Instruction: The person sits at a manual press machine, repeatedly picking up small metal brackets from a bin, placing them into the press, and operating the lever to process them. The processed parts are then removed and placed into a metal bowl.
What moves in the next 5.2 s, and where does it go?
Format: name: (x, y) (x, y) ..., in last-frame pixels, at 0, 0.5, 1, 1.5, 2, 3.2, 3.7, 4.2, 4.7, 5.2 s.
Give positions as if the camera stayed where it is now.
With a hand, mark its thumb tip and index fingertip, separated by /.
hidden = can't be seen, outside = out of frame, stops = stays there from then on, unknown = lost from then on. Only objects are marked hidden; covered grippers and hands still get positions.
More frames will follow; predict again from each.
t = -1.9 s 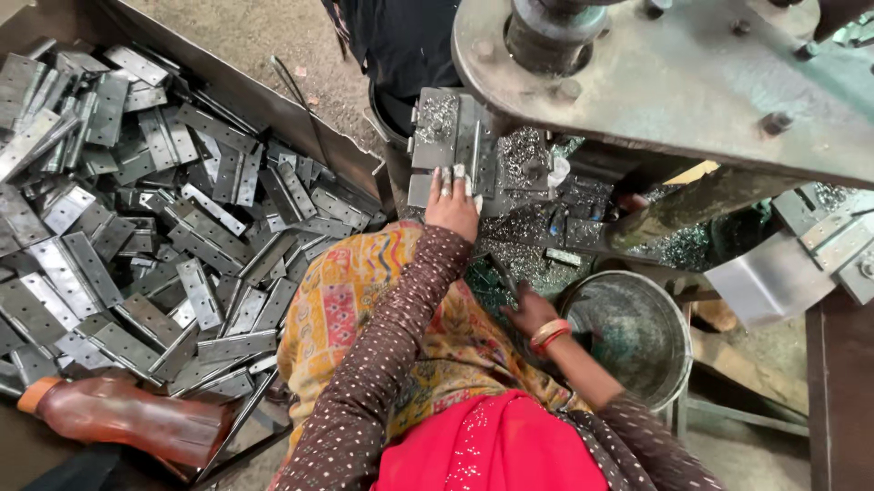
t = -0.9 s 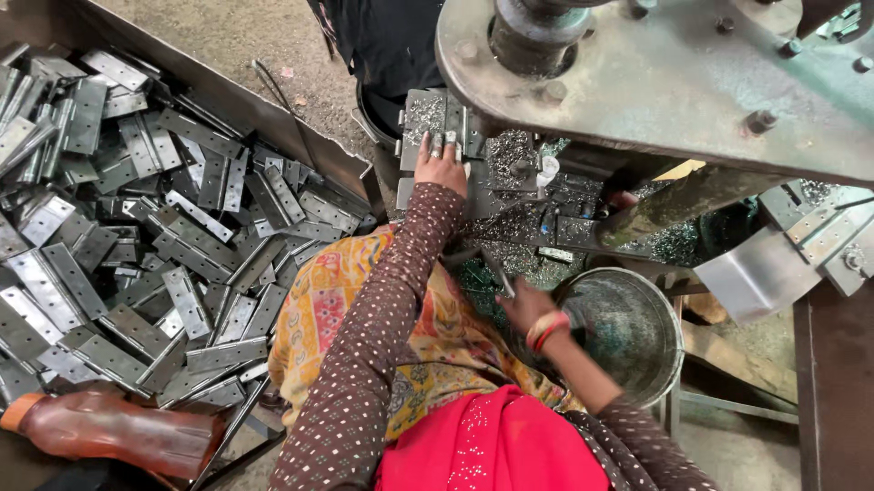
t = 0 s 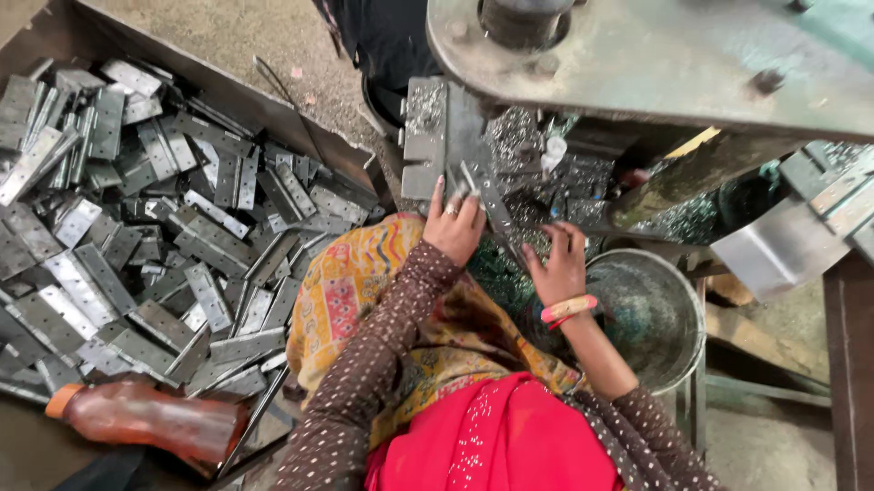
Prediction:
steel butt hinge: (478, 195) (447, 165) (466, 162) (467, 150) (464, 132) (463, 117) stops
steel butt hinge: (236, 179) (236, 179) (236, 179) (236, 179) (236, 179) (236, 179) (236, 179) (236, 179) (388, 195) (469, 187)
metal press lever handle: (520, 259) (506, 254) (503, 251) (506, 263) (507, 265) (510, 256) (516, 255) (503, 248) stops
left hand: (480, 217)/(475, 209) (458, 184)/(458, 175) (478, 206)/(462, 194) (467, 197)/(460, 191) (470, 179)/(463, 179) (472, 164)/(465, 170) (425, 173)/(423, 154) (293, 212)/(268, 211) (375, 232)/(357, 201) (472, 230)/(460, 214)
right hand: (527, 246)/(546, 227) (522, 252)/(540, 233) (516, 255)/(533, 235) (510, 285)/(524, 278) (508, 283)/(524, 276) (510, 280)/(532, 272) (517, 279)/(534, 261) (519, 256)/(527, 242) stops

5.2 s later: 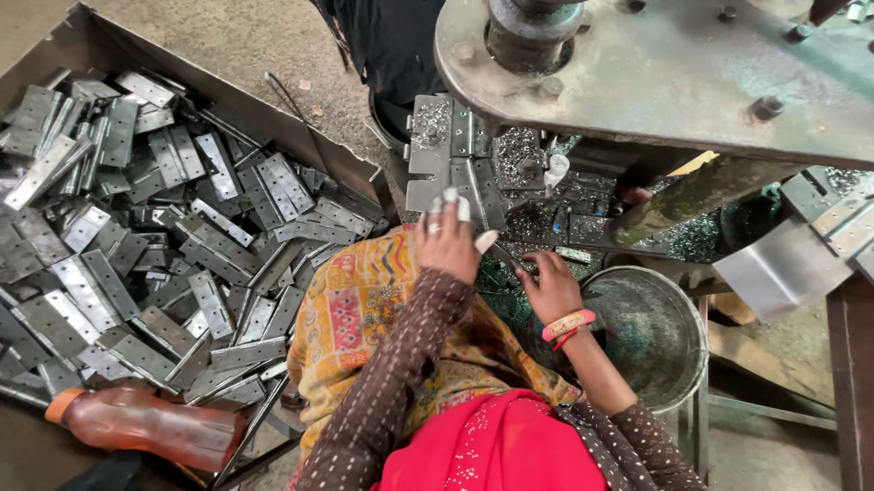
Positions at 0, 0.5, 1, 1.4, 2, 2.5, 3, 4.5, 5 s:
steel butt hinge: (474, 195) (473, 175) (473, 174) (469, 153) (472, 139) (472, 130) (471, 129) (471, 169) (470, 171)
metal press lever handle: (508, 262) (508, 261) (510, 279) (506, 281) (510, 278) (513, 266) (514, 259) (510, 265) (505, 279)
left hand: (475, 238)/(464, 222) (488, 222)/(469, 203) (477, 212)/(468, 201) (472, 192)/(465, 184) (480, 188)/(472, 186) (474, 172)/(470, 173) (466, 182)/(466, 178) (479, 209)/(466, 200) (470, 213)/(462, 207)
right hand: (519, 270)/(528, 257) (518, 276)/(528, 264) (512, 306)/(531, 282) (516, 303)/(530, 287) (514, 299)/(529, 290) (516, 289)/(536, 274) (516, 276)/(535, 261) (523, 264)/(542, 245) (507, 304)/(525, 284)

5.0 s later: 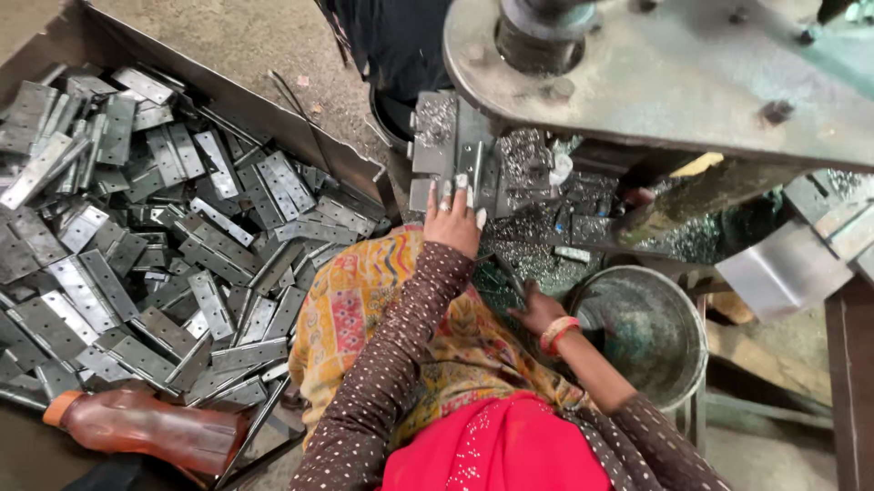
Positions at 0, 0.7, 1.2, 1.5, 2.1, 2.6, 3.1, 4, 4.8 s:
steel butt hinge: (477, 170) (476, 156) (480, 137) (478, 133) (472, 121) (472, 121) (472, 121) (472, 121) hidden
steel butt hinge: (279, 190) (279, 190) (279, 190) (279, 190) (279, 190) (279, 190) (338, 197) (476, 178) (478, 151)
metal press lever handle: (511, 278) (513, 273) (514, 272) (517, 264) (524, 270) (520, 266) (518, 262) (514, 270) (518, 263)
left hand: (477, 213)/(468, 207) (477, 204)/(470, 202) (483, 199)/(476, 200) (481, 182)/(476, 176) (427, 180)/(422, 165) (280, 204)/(254, 203) (335, 223)/(312, 200) (482, 219)/(472, 206) (478, 197)/(471, 190)
right hand: (512, 304)/(530, 284) (515, 299)/(535, 280) (518, 305)/(532, 294) (520, 293)/(540, 281) (521, 291)/(539, 273) (526, 278)/(535, 265) (523, 274)/(532, 259) (518, 279)/(527, 265) (519, 289)/(538, 277)

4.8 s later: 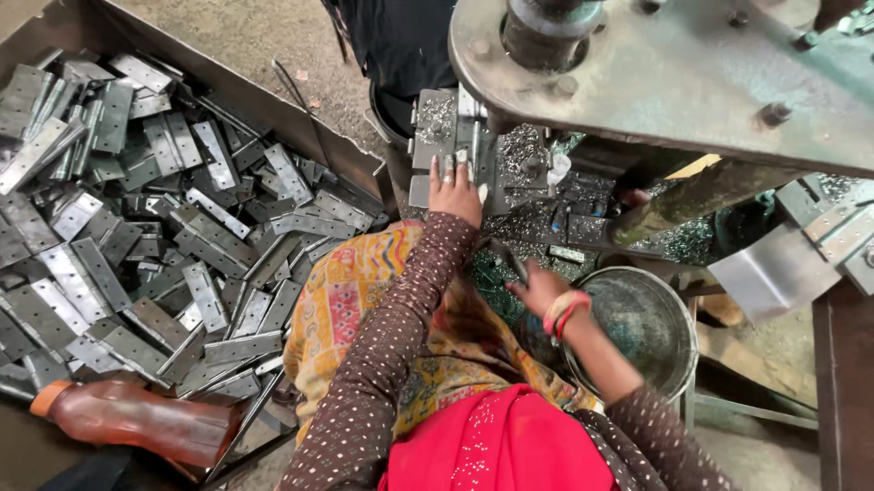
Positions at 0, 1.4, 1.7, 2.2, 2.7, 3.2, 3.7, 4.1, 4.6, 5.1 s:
steel butt hinge: (474, 150) (474, 140) (473, 137) (485, 210) (460, 180) (475, 185) (475, 168) (472, 152) (473, 146) (474, 139)
metal press lever handle: (509, 262) (504, 285) (505, 277) (520, 268) (511, 264) (509, 265) (503, 276) (503, 272) (509, 262) (506, 275)
left hand: (473, 195)/(466, 188) (471, 175)/(465, 178) (471, 170)/(469, 174) (488, 227)/(484, 211) (471, 199)/(472, 185) (482, 230)/(469, 222) (470, 217)/(462, 211) (480, 189)/(466, 183) (473, 202)/(468, 199) (480, 189)/(472, 186)
right hand: (510, 288)/(529, 276) (508, 305)/(522, 295) (507, 301)/(522, 291) (526, 261)/(542, 244) (524, 262)/(541, 243) (522, 265)/(534, 249) (501, 304)/(521, 280) (508, 296)/(522, 287) stops

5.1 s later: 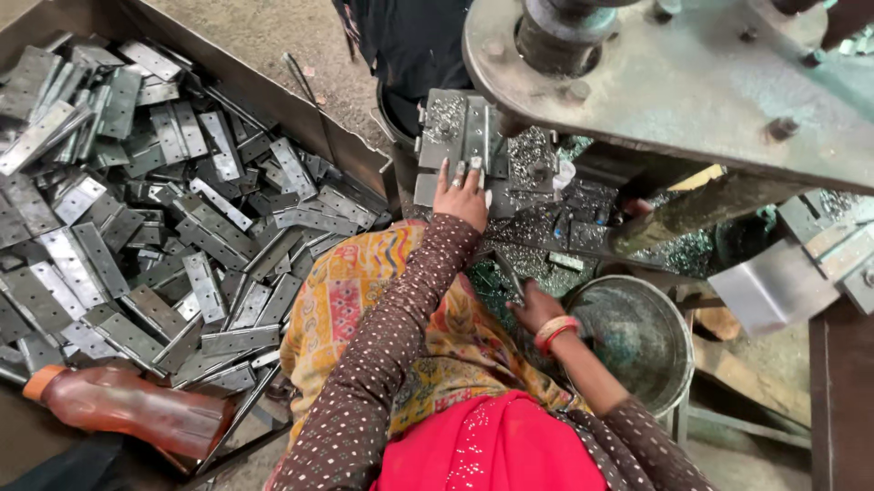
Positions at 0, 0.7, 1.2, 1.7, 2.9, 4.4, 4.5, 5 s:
steel butt hinge: (483, 138) (482, 114) (482, 114) (482, 114) (482, 114) hidden hidden hidden
steel butt hinge: hidden hidden hidden hidden (484, 189) (484, 158) (480, 150) (487, 148)
metal press lever handle: (509, 276) (515, 263) (518, 260) (516, 260) (510, 266) stops
left hand: (488, 188)/(479, 184) (465, 162)/(462, 148) (351, 206)/(360, 198) (354, 201)/(360, 193) (486, 227)/(472, 211) (483, 200)/(476, 184) (482, 194)/(474, 182) (482, 207)/(473, 206)

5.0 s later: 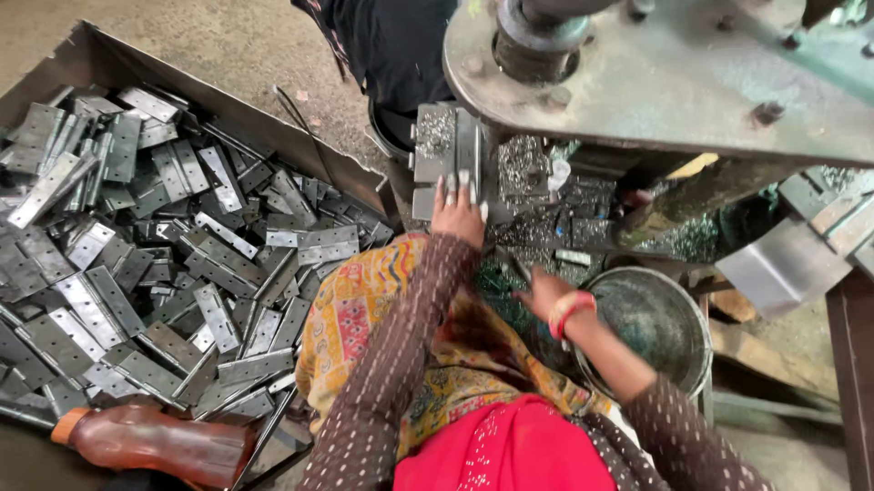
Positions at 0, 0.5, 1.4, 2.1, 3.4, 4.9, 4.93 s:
steel butt hinge: (475, 154) (467, 144) (476, 173) (464, 188) (472, 154) (472, 144) (472, 144)
left hand: (476, 213)/(468, 213) (480, 194)/(470, 191) (465, 254)/(471, 230) (478, 210)/(475, 205) (478, 195)/(468, 187) (473, 206)/(467, 198) (473, 206)/(467, 197)
right hand: (517, 295)/(536, 281) (515, 299)/(533, 283) (531, 259)/(549, 241) (543, 256)/(560, 239) (515, 295)/(534, 285) stops

